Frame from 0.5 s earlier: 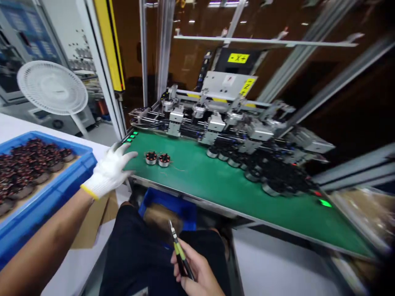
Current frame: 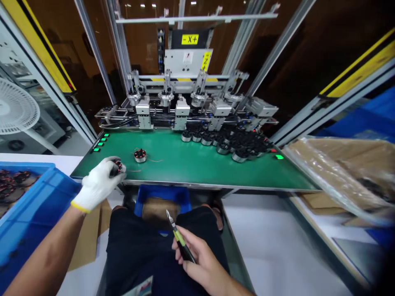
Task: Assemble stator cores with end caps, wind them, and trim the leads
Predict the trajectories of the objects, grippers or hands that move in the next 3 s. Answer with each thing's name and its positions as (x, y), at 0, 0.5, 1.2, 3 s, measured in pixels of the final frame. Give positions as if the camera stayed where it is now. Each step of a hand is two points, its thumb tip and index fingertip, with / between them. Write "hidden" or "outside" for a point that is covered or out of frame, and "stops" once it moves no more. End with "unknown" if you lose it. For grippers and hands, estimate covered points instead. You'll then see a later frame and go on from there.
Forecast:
yellow-handled wire cutters: (178, 236) (160, 240) (159, 241) (159, 232)
copper-wound stator: (117, 169) (117, 220) (116, 223) hidden
left hand: (125, 172)/(118, 174) (125, 223)/(120, 221) (125, 226)/(121, 223) (0, 236)/outside
right hand: (182, 266)/(170, 226) (168, 284)/(155, 228) (167, 281)/(152, 229) (165, 263)/(152, 230)

